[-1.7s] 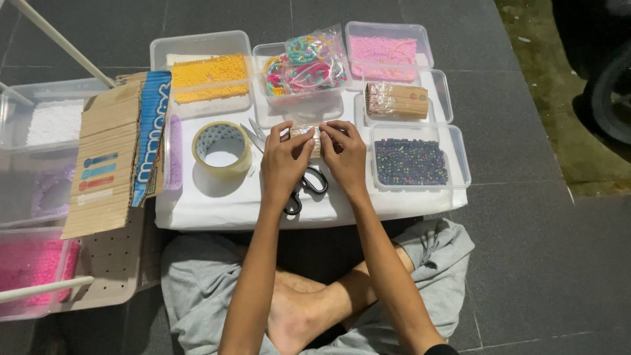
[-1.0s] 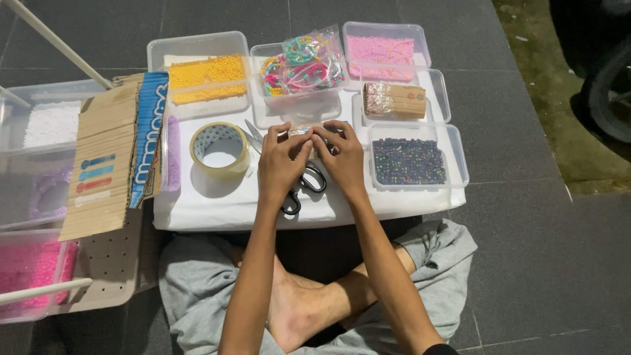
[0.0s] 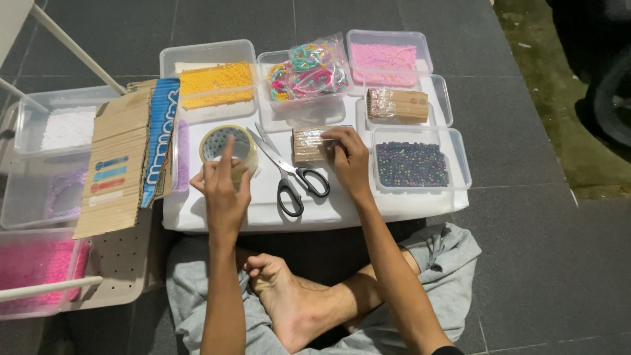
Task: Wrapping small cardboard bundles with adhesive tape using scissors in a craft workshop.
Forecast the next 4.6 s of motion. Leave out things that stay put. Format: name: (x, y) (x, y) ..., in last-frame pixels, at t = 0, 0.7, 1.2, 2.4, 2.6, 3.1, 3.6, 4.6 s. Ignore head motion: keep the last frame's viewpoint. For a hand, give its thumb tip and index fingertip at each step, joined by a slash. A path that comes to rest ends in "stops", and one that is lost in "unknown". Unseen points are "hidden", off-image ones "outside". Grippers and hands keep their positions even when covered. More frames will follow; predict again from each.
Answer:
roll of clear adhesive tape: (229, 153) (249, 148) (249, 150) (252, 154) (255, 156) (257, 159) (259, 162) (257, 156)
left hand: (247, 171)/(232, 138) (256, 159)/(233, 127) (254, 151)/(250, 141) (250, 150)/(237, 131) (253, 143)/(253, 135) (260, 156)/(235, 119) (250, 137)/(248, 135) (245, 132)/(247, 126)
right hand: (339, 145)/(319, 137) (270, 172)/(265, 164) (270, 176)/(266, 168) (278, 171)/(277, 171) (272, 179)/(277, 175) (262, 189)/(276, 185) (261, 189)/(276, 186) (261, 184)/(274, 181)

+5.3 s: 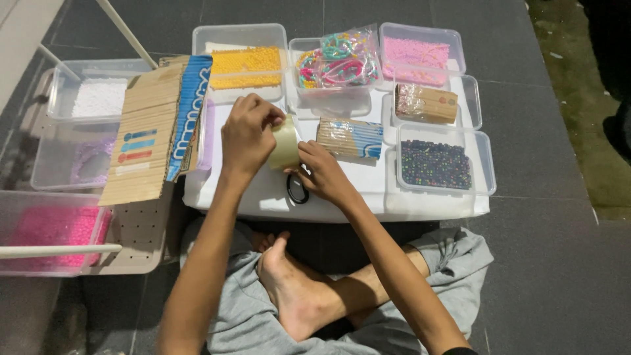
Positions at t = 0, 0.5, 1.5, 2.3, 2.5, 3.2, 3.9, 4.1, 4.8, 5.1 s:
black-handled scissors: (296, 183) (296, 183) (296, 183) (296, 183) (296, 183) (296, 183) (296, 183) (296, 183) (303, 162) (307, 162)
left hand: (277, 119)/(281, 122) (292, 125)/(267, 80) (276, 145)/(289, 139) (284, 139)/(283, 129) (290, 143)/(289, 135) (290, 130)/(291, 124) (287, 125)/(291, 119) (275, 113)/(286, 104) (284, 111)/(278, 108) (285, 108)/(274, 110)
right hand: (284, 169)/(295, 168) (290, 168)/(298, 167) (297, 171)/(293, 167) (287, 170)/(297, 168) (287, 170)/(299, 167) (285, 167)/(294, 167) (282, 167)/(294, 166) (288, 166)/(292, 166) (298, 187)/(312, 173) (302, 191)/(322, 174)

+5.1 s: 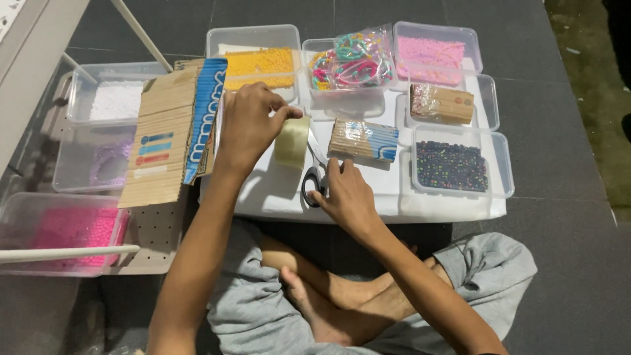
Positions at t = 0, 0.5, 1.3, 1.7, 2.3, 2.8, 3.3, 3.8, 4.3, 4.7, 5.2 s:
roll of clear adhesive tape: (292, 141) (288, 139) (299, 148) (293, 152) (302, 123) (256, 118) (261, 134) stops
black-handled scissors: (318, 166) (336, 138) (360, 141) (353, 143) (346, 134) (316, 158) (343, 173) stops
left hand: (297, 112)/(286, 115) (298, 113)/(301, 93) (309, 124)/(319, 99) (307, 127)/(316, 105) (269, 101)/(271, 86) (302, 135)/(276, 92) (317, 161)/(298, 126) (325, 153)/(308, 149) (340, 136)/(327, 124) (341, 148)/(332, 136) (336, 151)/(337, 137)
right hand: (313, 194)/(333, 178) (339, 182)/(353, 141) (360, 179)/(369, 132) (355, 166)/(354, 131) (333, 161)/(353, 136) (316, 177)/(327, 162) (317, 145)/(313, 156) (328, 148)/(330, 149) (342, 139)/(348, 137) (342, 146)/(346, 141) (344, 142)/(351, 138)

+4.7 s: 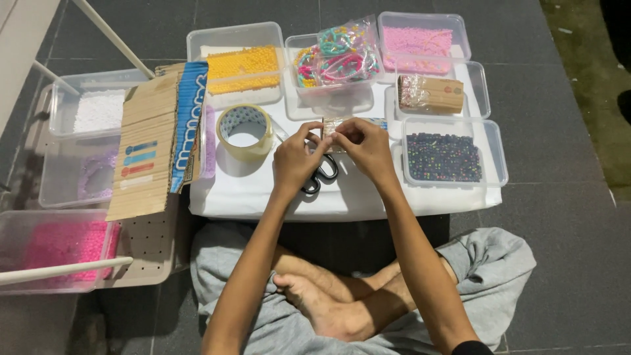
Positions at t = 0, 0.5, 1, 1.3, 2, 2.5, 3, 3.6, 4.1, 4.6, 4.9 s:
roll of clear adhesive tape: (246, 133) (246, 133) (246, 133) (246, 133) (246, 133) (246, 133) (246, 133) (246, 133) (264, 127) (276, 136) (276, 139)
left hand: (332, 141)/(322, 128) (326, 144)/(327, 130) (332, 145)/(321, 138) (333, 146)/(327, 138) (327, 143)/(330, 123) (328, 143)/(332, 124) (327, 142)/(331, 125) (272, 151)/(258, 120) (257, 139)/(234, 113) (287, 148)/(272, 112) (283, 146)/(273, 123)
right hand: (332, 138)/(336, 133) (334, 134)/(341, 130) (334, 135)/(329, 132) (340, 126)/(334, 123) (344, 132)/(333, 125) (349, 133)/(341, 123) (344, 132)/(343, 126) (354, 137)/(343, 123) (338, 139)/(331, 130) (293, 168)/(290, 158) (292, 172)/(289, 163)

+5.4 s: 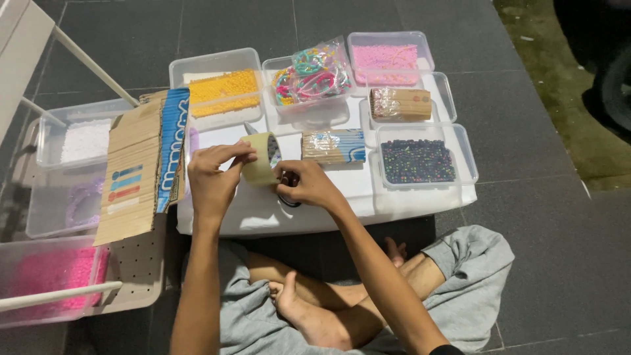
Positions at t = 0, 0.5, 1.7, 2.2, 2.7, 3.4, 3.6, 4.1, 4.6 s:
black-handled scissors: (286, 183) (286, 183) (286, 183) (286, 183) (286, 183) (286, 183) (277, 160) (274, 166) (306, 147)
left hand: (255, 154)/(253, 154) (253, 127)/(248, 133) (205, 85)/(242, 107) (257, 146)/(257, 135) (241, 118)/(244, 111) (246, 129)/(254, 125) (245, 128)/(256, 124) (255, 129)/(261, 122) (255, 126)/(254, 124)
right hand: (275, 190)/(278, 183) (263, 184)/(279, 186) (265, 189)/(272, 189) (263, 185)/(271, 187) (260, 182)/(268, 183) (267, 191)/(268, 181) (284, 187)/(284, 164) (292, 183)/(294, 152) (308, 197)/(326, 139)

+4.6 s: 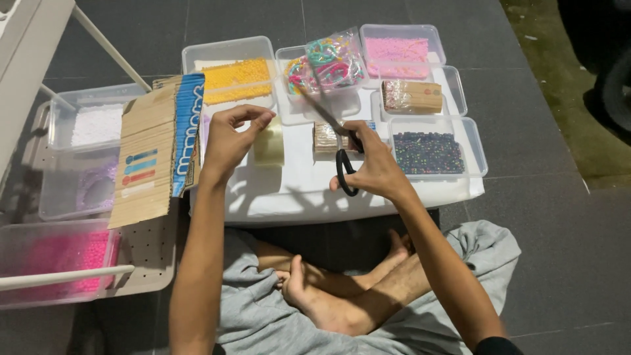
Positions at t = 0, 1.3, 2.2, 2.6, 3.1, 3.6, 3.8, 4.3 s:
roll of clear adhesive tape: (268, 144) (274, 150) (267, 134) (263, 132) (247, 136) stops
black-handled scissors: (337, 131) (321, 134) (330, 158) (313, 161) (299, 152) stops
left hand: (274, 115)/(272, 114) (279, 114)/(281, 113) (223, 119)/(226, 108) (225, 122)/(228, 101) (281, 161)/(256, 115) (313, 160)/(309, 164) (311, 150)/(309, 153) (325, 148)/(331, 130)
right hand: (323, 186)/(341, 131) (325, 171)/(327, 126) (322, 186)/(335, 164) (312, 189)/(322, 165) (297, 172)/(311, 157) (312, 166)/(313, 154) (314, 157)/(317, 159) (329, 140)/(330, 131)

